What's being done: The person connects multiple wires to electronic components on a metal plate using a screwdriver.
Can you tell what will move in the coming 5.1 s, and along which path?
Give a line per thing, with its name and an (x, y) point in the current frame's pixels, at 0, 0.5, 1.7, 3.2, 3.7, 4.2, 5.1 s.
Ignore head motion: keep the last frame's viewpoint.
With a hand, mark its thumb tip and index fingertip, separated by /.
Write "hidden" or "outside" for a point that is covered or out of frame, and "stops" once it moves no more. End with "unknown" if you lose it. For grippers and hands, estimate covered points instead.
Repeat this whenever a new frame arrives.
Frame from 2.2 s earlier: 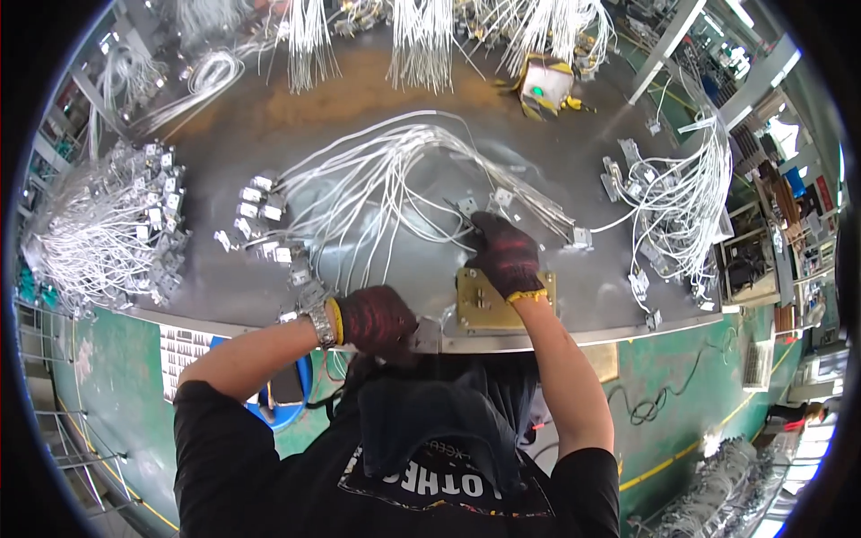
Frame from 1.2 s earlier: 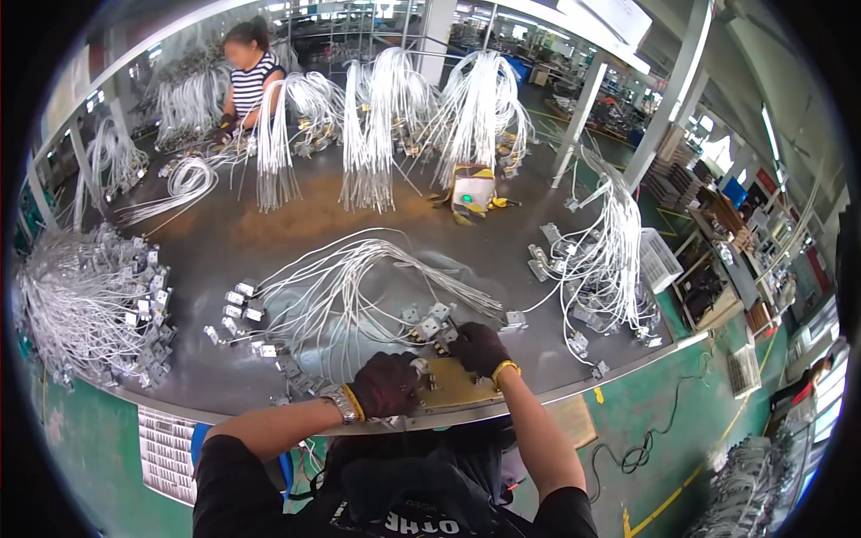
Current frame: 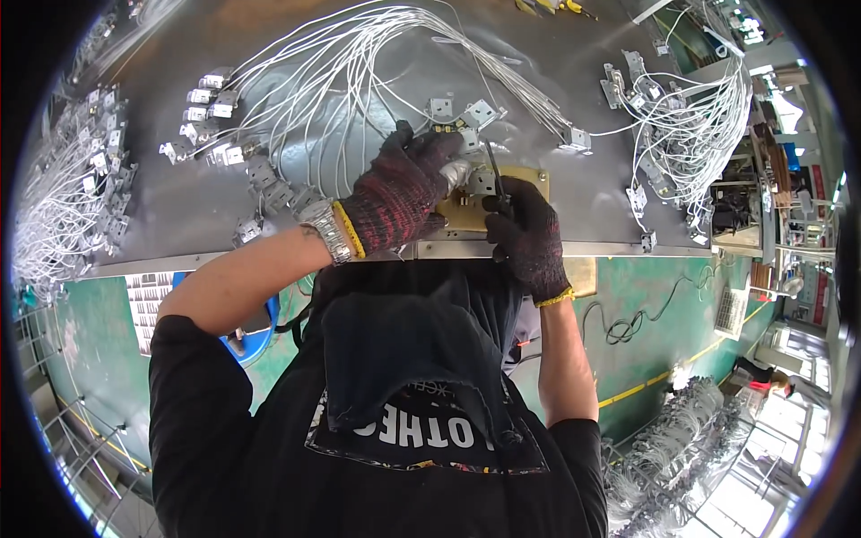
green-handled screwdriver: (499, 186) (494, 191) (477, 207) (517, 223) (514, 219) (511, 227) (473, 135)
wired metal bracket component: (480, 182) (472, 192) (483, 175) (486, 201) (491, 192) (488, 196) hidden
wired metal bracket component: (467, 139) (467, 139) (467, 139) (467, 139) (467, 139) (467, 139) (448, 143)
left hand: (437, 220)/(460, 162) (437, 234)/(460, 167) (480, 214)/(481, 183) (478, 210)/(488, 183) (482, 207)/(491, 178) (481, 205)/(488, 178) (434, 218)/(418, 161)
right hand: (492, 218)/(495, 190) (487, 227)/(488, 191) (469, 245)/(474, 201) (531, 262)/(527, 231) (524, 259)/(520, 228) (525, 259)/(521, 231) (460, 157)/(470, 138)

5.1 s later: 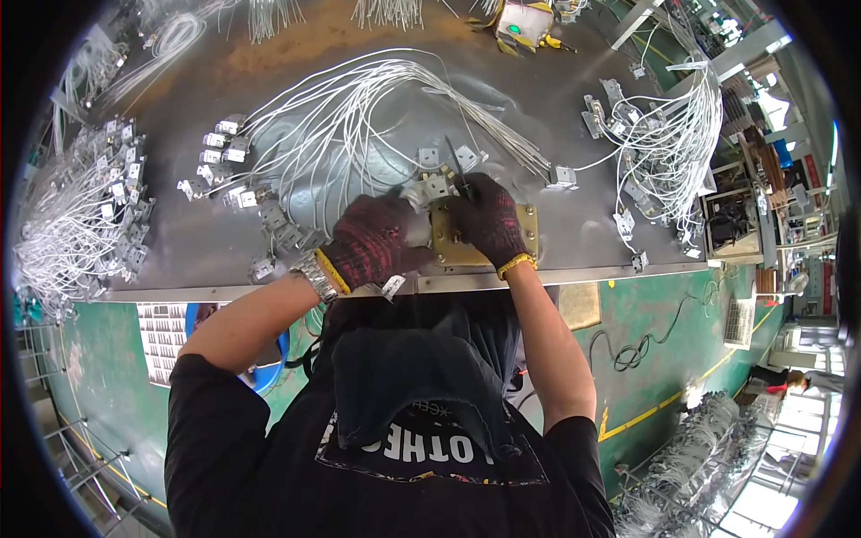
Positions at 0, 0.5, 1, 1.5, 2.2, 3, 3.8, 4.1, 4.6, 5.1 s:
green-handled screwdriver: (461, 178) (497, 209) (487, 219) (469, 235) (500, 261) (496, 253) (504, 199) (485, 186) (499, 220) (473, 236)
wired metal bracket component: (436, 187) (465, 214) (462, 222) (455, 221) (474, 228) (479, 227) hidden hidden hidden hidden
wired metal bracket component: (465, 157) (465, 157) (465, 157) (465, 157) (465, 157) (465, 157) (465, 157) (448, 192) (465, 223) (461, 226)
left hand: (428, 257)/(412, 205) (429, 255)/(439, 204) (435, 259)/(451, 210) (451, 251)/(463, 206) (466, 249)/(475, 214) (473, 241)/(473, 218) (444, 272)/(415, 249) (429, 254)/(407, 216) (427, 258)/(437, 214) (453, 243)/(458, 216)
right hand: (450, 199)/(459, 181) (474, 234)/(472, 223) (466, 244)/(470, 230) (459, 265)/(463, 233) (517, 292)/(510, 261) (510, 280)/(504, 258) (487, 217)/(495, 193) (466, 207)/(465, 193) (471, 241)/(479, 229) (462, 251)/(465, 237)

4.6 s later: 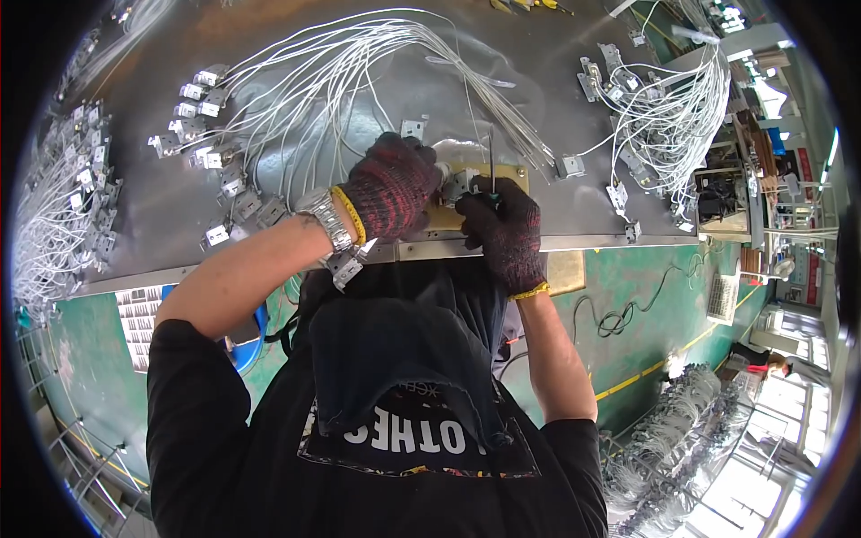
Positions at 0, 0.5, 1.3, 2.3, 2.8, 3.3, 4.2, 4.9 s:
green-handled screwdriver: (492, 182) (464, 199) (474, 201) (488, 193) (484, 195) (492, 214) (495, 223) (496, 221)
left hand: (413, 222)/(423, 175) (441, 206)/(446, 176) (442, 203)/(445, 175) (448, 212)/(460, 170) (443, 212)/(454, 172) (441, 215)/(448, 182) (460, 209)/(466, 180) (457, 213)/(462, 184)
right hand: (462, 204)/(470, 191) (452, 215)/(455, 199) (453, 217)/(458, 204) (466, 209)/(473, 198) (466, 207)/(475, 199) (490, 239)/(494, 203) (512, 251)/(504, 225) (512, 248)/(505, 221)

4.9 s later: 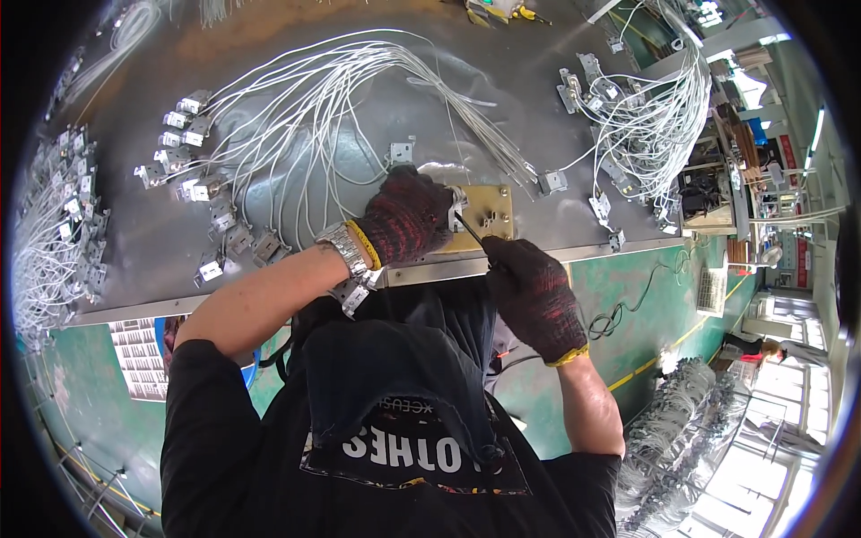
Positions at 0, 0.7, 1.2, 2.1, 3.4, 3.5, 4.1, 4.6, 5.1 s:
green-handled screwdriver: (482, 243) (459, 262) (444, 276) (443, 219) (460, 186) (466, 195) (473, 207) (437, 234) (484, 249)
wired metal bracket component: (456, 215) (420, 228) (413, 231) (386, 245) hidden hidden hidden hidden hidden
wired metal bracket component: (401, 152) (401, 152) (401, 152) (401, 152) (420, 205) (428, 210) (436, 211) (434, 216) (445, 224)
left hand: (443, 235)/(447, 205) (430, 267)/(419, 216) (435, 267)/(408, 229) (401, 240)/(373, 239) (394, 255)/(386, 210) (401, 251)/(402, 204) (419, 248)/(423, 199) (437, 236)/(438, 200) (435, 240)/(435, 209)
right hand: (499, 269)/(490, 243) (464, 287)/(469, 258) (446, 299)/(443, 276) (458, 211)/(444, 191) (434, 213)/(434, 200) (444, 218)/(445, 206) (454, 217)/(458, 210) (447, 240)/(439, 224) (499, 282)/(493, 245)

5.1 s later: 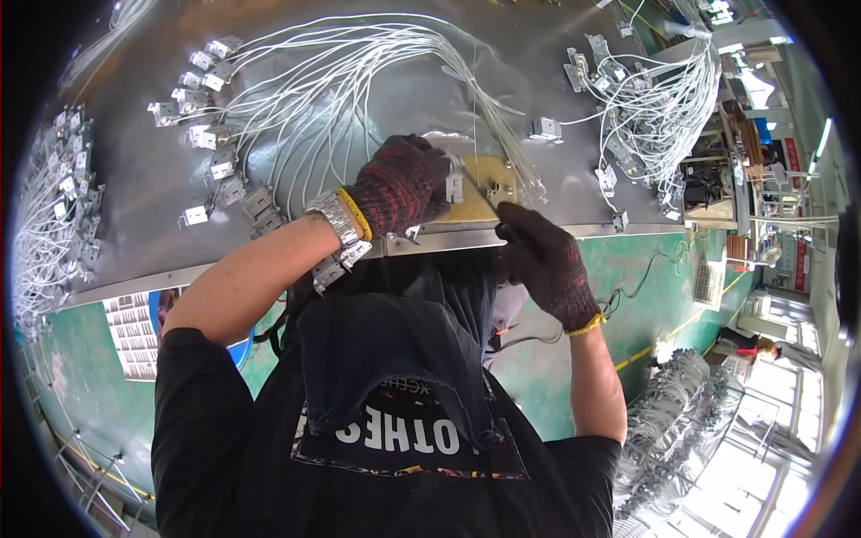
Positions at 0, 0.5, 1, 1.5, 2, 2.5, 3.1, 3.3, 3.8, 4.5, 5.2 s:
green-handled screwdriver: (494, 213) (484, 220) (485, 217) (487, 217) (493, 221) (468, 266) (461, 265) (444, 247) (604, 158) (663, 131) (677, 143)
bundle of white wires with metal components: (363, 54) (363, 54) (363, 54) (363, 54) (363, 54) (356, 57) (235, 20) (81, 87) (44, 190) hidden hidden
tied bundle of white wires with metal components: (675, 100) (675, 100) (675, 100) (675, 100) (675, 100) (675, 100) (675, 100) (675, 100) (675, 100) (670, 80) (652, 71)
wired metal bracket component: (453, 187) (456, 187) (459, 187) (461, 188) (444, 191) (430, 190) hidden hidden hidden hidden hidden
left hand: (442, 204)/(443, 173) (447, 204)/(456, 173) (446, 200)/(456, 174) (441, 209)/(455, 174) (438, 215)/(451, 167) (397, 100)/(383, 31) (251, 22)/outside unknown
right hand: (508, 247)/(503, 208) (504, 254)/(496, 225) (505, 249)/(495, 220) (507, 245)/(499, 217) (490, 256)/(500, 215) (469, 293)/(466, 267) (468, 288)/(456, 273) (443, 274)/(432, 254) (584, 165)/(591, 155) (653, 139)/(662, 131) (659, 134)/(674, 118)

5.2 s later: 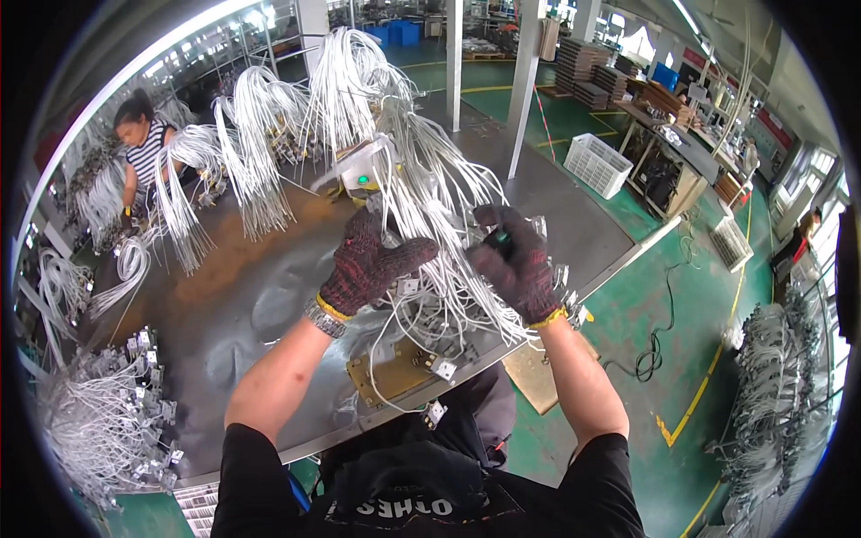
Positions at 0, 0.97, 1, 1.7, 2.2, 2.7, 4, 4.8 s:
green-handled screwdriver: (495, 234) (593, 159) (596, 160) hidden hidden hidden hidden hidden
tied bundle of white wires with metal components: (410, 222) (348, 241) (344, 240) (374, 249) (244, 277) (220, 276) (224, 295) (242, 292)
loose bundle of white wires with metal components: hidden (561, 199) (563, 199) (455, 188) (488, 177) (511, 175) (500, 166) (491, 180)
left hand: (431, 250)/(415, 203) (350, 256)/(353, 211) (349, 251)/(355, 207) (387, 228)/(385, 192) (212, 252)/(224, 234) (201, 249)/(191, 236) (235, 283)/(213, 260) (253, 277)/(241, 256)
right hand: (470, 247)/(483, 216) (564, 172)/(570, 152) (564, 169)/(569, 150) (450, 188)/(461, 147) (513, 164)/(517, 142) (516, 154)/(527, 131) (518, 152)/(532, 135) (391, 269)/(378, 252)

